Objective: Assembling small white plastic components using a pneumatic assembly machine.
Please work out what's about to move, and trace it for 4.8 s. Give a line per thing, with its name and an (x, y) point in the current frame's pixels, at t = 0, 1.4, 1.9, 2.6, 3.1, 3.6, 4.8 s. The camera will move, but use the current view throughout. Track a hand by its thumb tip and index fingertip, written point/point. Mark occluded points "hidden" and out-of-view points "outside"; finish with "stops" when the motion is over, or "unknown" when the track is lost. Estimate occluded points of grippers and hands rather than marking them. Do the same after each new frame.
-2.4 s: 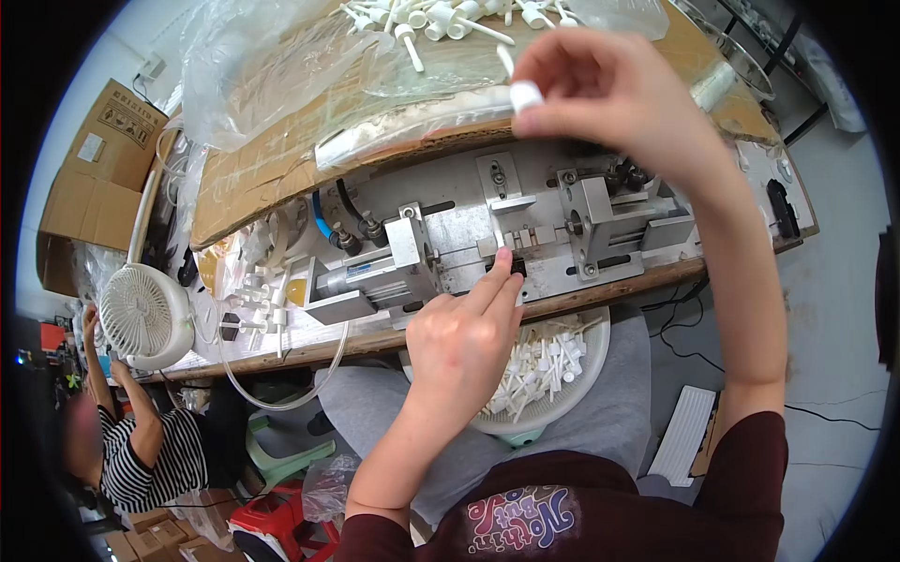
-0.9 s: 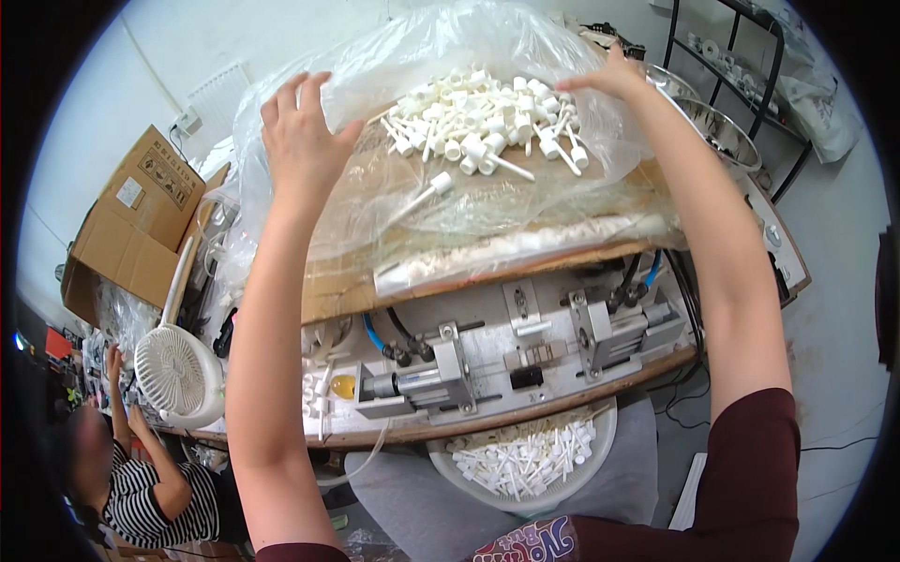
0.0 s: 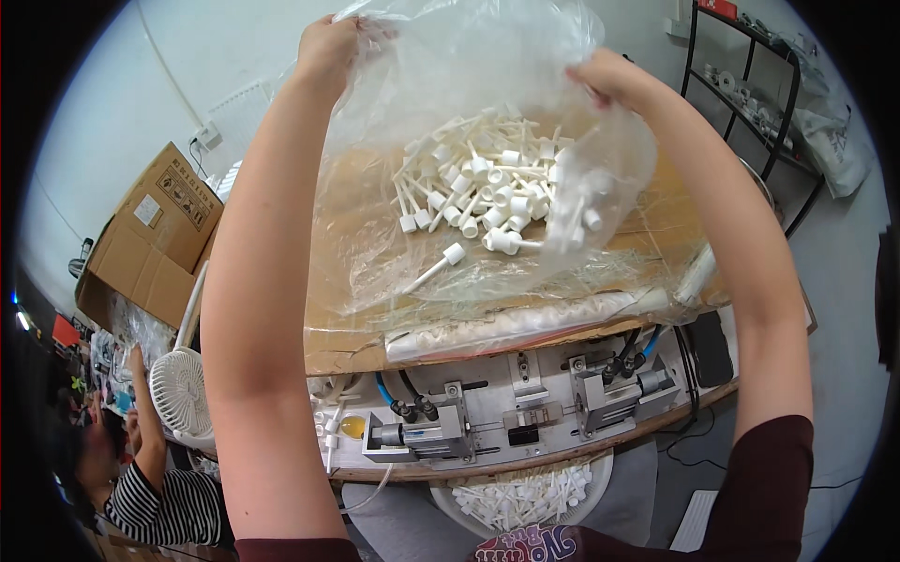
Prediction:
clear plastic bag: (471, 119) (436, 80) (480, 92) (468, 180) stops
pile of white plastic parts: (492, 180) (511, 211) (509, 220) (491, 223) stops
white plastic stemmed cap: hidden hidden (466, 295) (491, 286) (525, 429) (519, 414) hidden
white plastic stemmed cap: hidden hidden (553, 278) (556, 272) (559, 295) (557, 310) (519, 453)
left hand: (357, 23)/(369, 20) (449, 262)/(451, 239) (504, 185)/(488, 155) (503, 295)/(470, 287) (522, 472)/(525, 455) (526, 461)/(528, 443) (499, 455)/(501, 430)
right hand: (562, 73)/(569, 85) (513, 23)/(508, 14) (565, 96)/(582, 60) (560, 288)/(569, 267) (558, 312)/(570, 293) (551, 338)/(563, 308) (541, 392)/(541, 370)

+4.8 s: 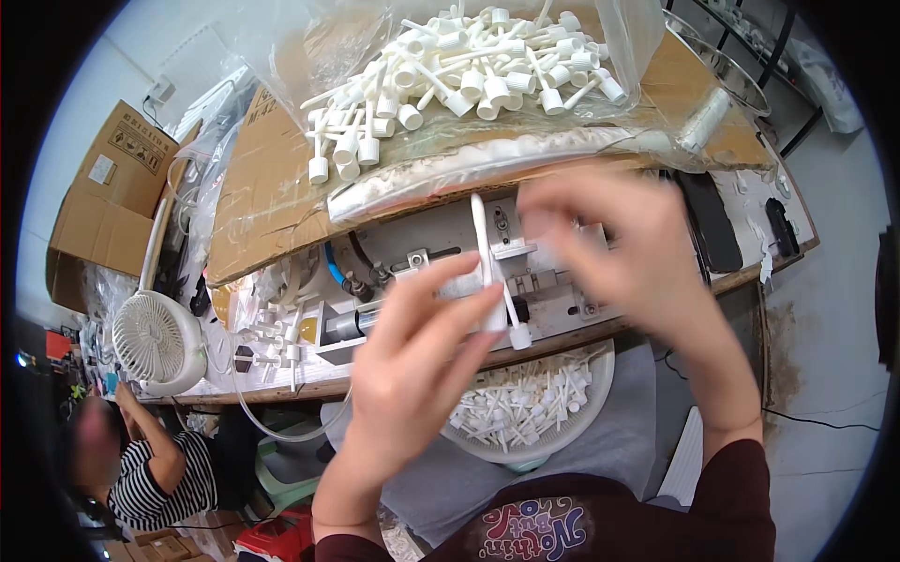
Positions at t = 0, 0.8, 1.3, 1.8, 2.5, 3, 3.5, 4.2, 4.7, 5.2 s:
white plastic stemmed cap: (487, 267) (537, 259) hidden hidden hidden hidden hidden hidden hidden hidden
white plastic stemmed cap: hidden hidden hidden hidden (585, 202) (556, 337) (509, 282) (510, 354) hidden hidden
white plastic stemmed cap: hidden hidden hidden hidden (544, 221) (502, 359) (454, 376) (525, 315) (511, 282) hidden
white plastic stemmed cap: hidden hidden hidden hidden (507, 203) (477, 346) (436, 385) (425, 364) (461, 344) (513, 282)
left hand: (489, 328)/(488, 285) (542, 326)/(535, 311) (560, 362)/(546, 352) (583, 396)/(560, 366) (479, 252)/(542, 212) (495, 352)/(511, 332) (444, 375)/(465, 349) (448, 369)/(460, 327) (476, 398)/(449, 336) (520, 355)/(524, 330)
right hand: (538, 231)/(535, 203) (578, 83)/(551, 56) unknown

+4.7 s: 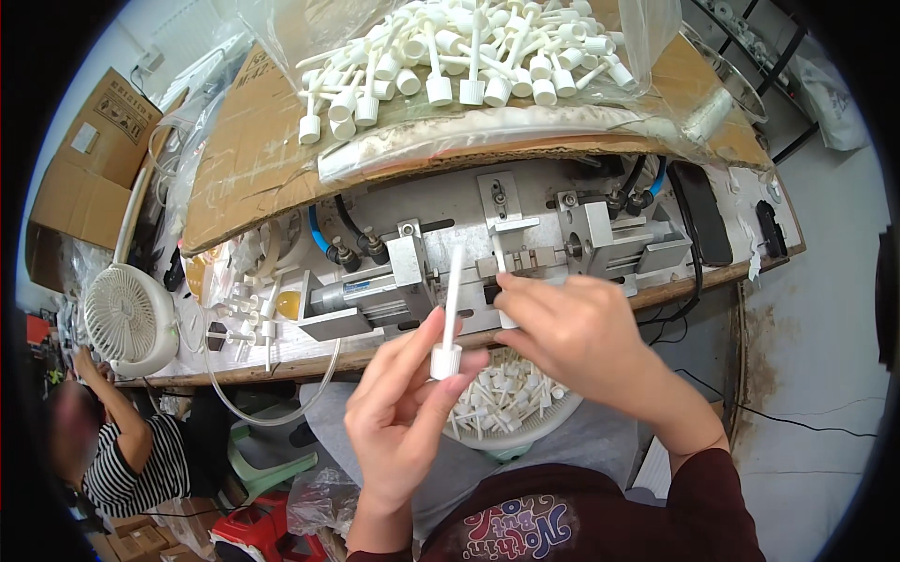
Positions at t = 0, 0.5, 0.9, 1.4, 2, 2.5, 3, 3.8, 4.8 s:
white plastic stemmed cap: (449, 323) (501, 261) (496, 254) hidden hidden hidden hidden hidden hidden
white plastic stemmed cap: (472, 73) (464, 74) (573, 156) (508, 267) (500, 267) (504, 293) hidden hidden hidden
white plastic stemmed cap: hidden hidden (410, 86) (428, 77) (429, 170) (461, 286) (498, 256) (509, 298) hidden
white plastic stemmed cap: hidden hidden hidden hidden hidden (497, 76) (497, 79) (568, 279) (518, 299)
left hand: (464, 381)/(437, 314) (507, 338)/(511, 311) (513, 332)/(513, 298) (416, 94)/(401, 79) (463, 199)/(435, 159) (467, 342)/(467, 295) (508, 332)/(512, 304) (500, 305)/(492, 280) (488, 270)/(492, 216)
right hand: (511, 328)/(517, 305) (485, 62)/(477, 45) (558, 196)/(563, 119) (528, 334)/(523, 312) (527, 337)/(516, 312) (517, 308)/(518, 280) (494, 68)/(505, 52) (570, 332)/(576, 303) (582, 133)/(579, 116)

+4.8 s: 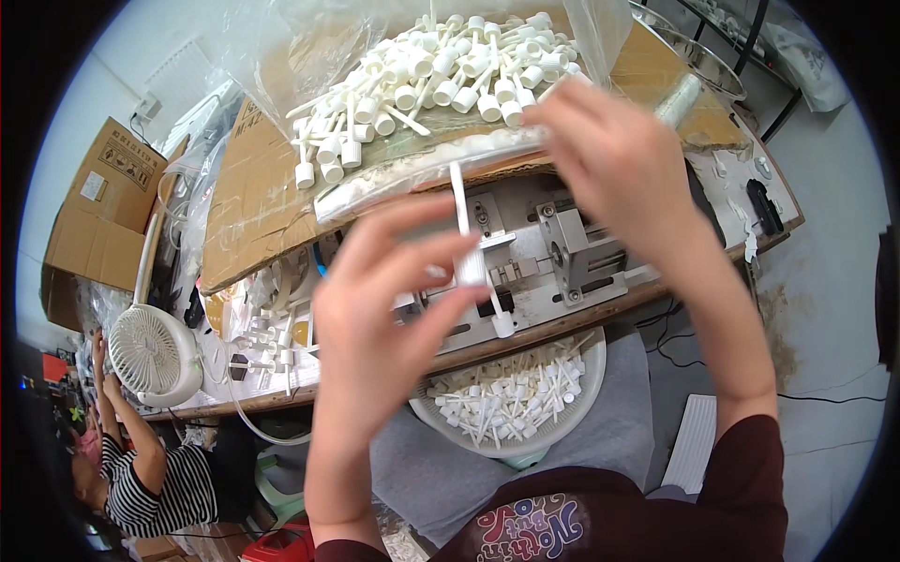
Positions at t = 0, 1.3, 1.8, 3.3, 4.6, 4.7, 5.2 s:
white plastic stemmed cap: hidden (498, 310) (490, 277) hidden hidden hidden hidden
white plastic stemmed cap: hidden (545, 235) (569, 301) hidden hidden hidden hidden
white plastic stemmed cap: hidden (564, 219) (602, 288) (486, 271) hidden hidden hidden
white plastic stemmed cap: hidden hidden hidden (482, 98) (489, 268) (498, 310) hidden
white plastic stemmed cap: hidden hidden hidden hidden (452, 52) (442, 83) (491, 308)
white plastic stemmed cap: hidden hidden hidden hidden (531, 48) (551, 103) (629, 287)
white plastic stemmed cap: hidden hidden hidden hidden (485, 30) (501, 66) (593, 236)
left hand: (471, 285)/(467, 237) (505, 358)/(509, 320) (509, 347)/(509, 311) (487, 110)/(468, 96) (508, 343)/(506, 309) (511, 338)/(502, 294) (502, 355)/(495, 321)
right hand: (547, 146)/(541, 131) (548, 283)/(544, 265) (573, 320)/(570, 297) (521, 340)/(521, 332) (481, 76)/(483, 63) (491, 105)/(477, 82) (544, 265)/(544, 241)

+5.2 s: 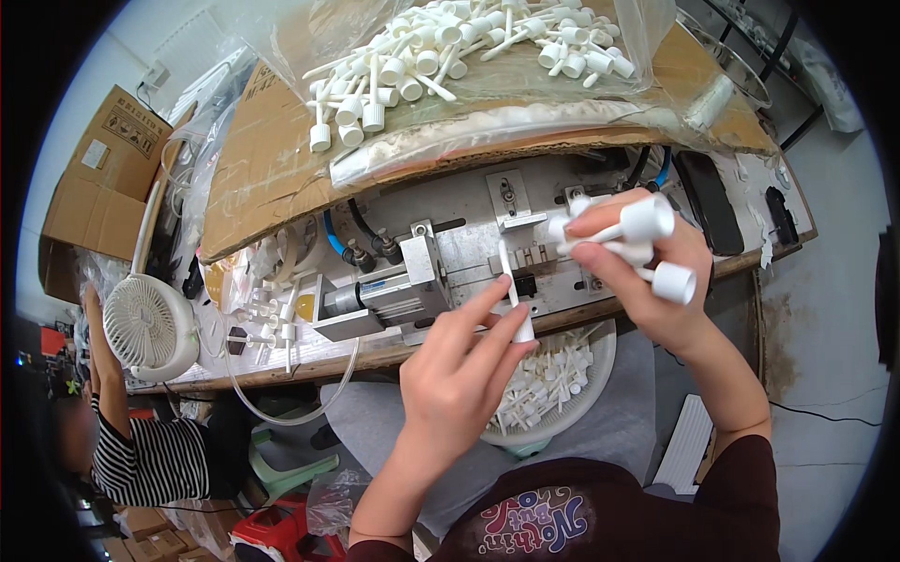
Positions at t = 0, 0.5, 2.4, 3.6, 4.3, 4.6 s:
white plastic stemmed cap: (513, 291) (511, 259) hidden hidden hidden hidden
white plastic stemmed cap: (565, 232) (594, 300) (509, 263) hidden hidden hidden
white plastic stemmed cap: (661, 280) (659, 270) (652, 327) (510, 256) hidden hidden
white plastic stemmed cap: (622, 251) (611, 305) (596, 257) (614, 305) (511, 259) (513, 263)
white plastic stemmed cap: (629, 225) (635, 223) (618, 243) (646, 269) (624, 296) (590, 313)
right hand: (576, 250)/(579, 225) (603, 256)/(598, 259) (593, 308)/(603, 290) (597, 333)/(609, 297) (630, 299)/(619, 272) (598, 276)/(581, 278)

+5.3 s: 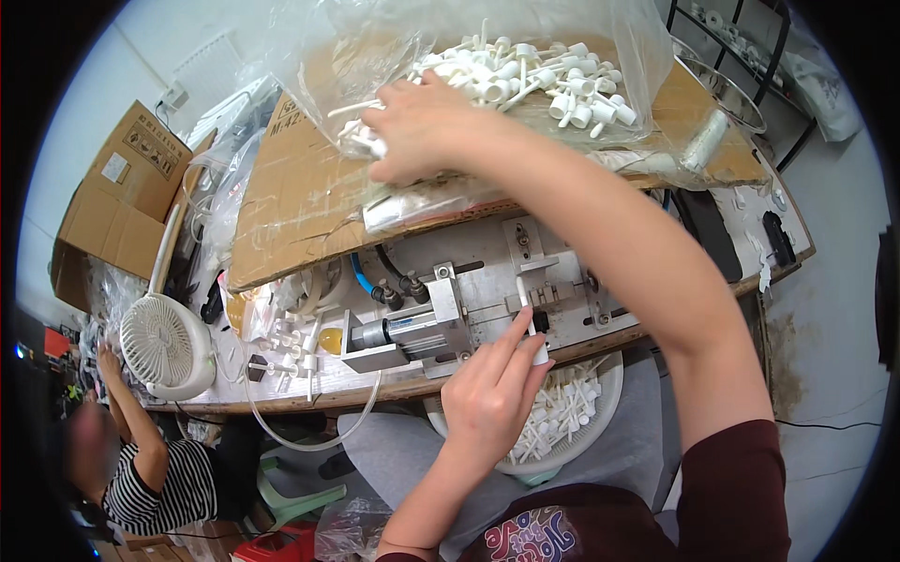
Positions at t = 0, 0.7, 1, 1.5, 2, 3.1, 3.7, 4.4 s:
white plastic stemmed cap: (529, 316) (530, 326) (526, 357) hidden hidden hidden hidden hidden
white plastic stemmed cap: hidden (609, 135) (563, 317) (520, 292) (536, 335) hidden hidden hidden
white plastic stemmed cap: hidden hidden hidden (513, 126) (508, 311) (532, 354) hidden hidden
white plastic stemmed cap: hidden hidden hidden hidden hidden (533, 114) (563, 287) (524, 298)
pair of white stemmed caps: hidden hidden hidden hidden hidden (509, 49) (565, 207) (608, 322)
left hand: (542, 364)/(536, 341) (545, 348)/(536, 314) (496, 144)/(505, 130) (496, 131)/(497, 91) (515, 363)/(514, 328) (532, 315)/(506, 263) (557, 329)/(561, 283) (530, 362)/(533, 333)
right hand: (378, 169)/(378, 124) (575, 158)/(582, 135) (572, 357)/(563, 328) (553, 364)/(545, 337) (430, 145)/(422, 117) (508, 48)/(512, 66) (568, 216)/(542, 233) (609, 316)/(604, 289)

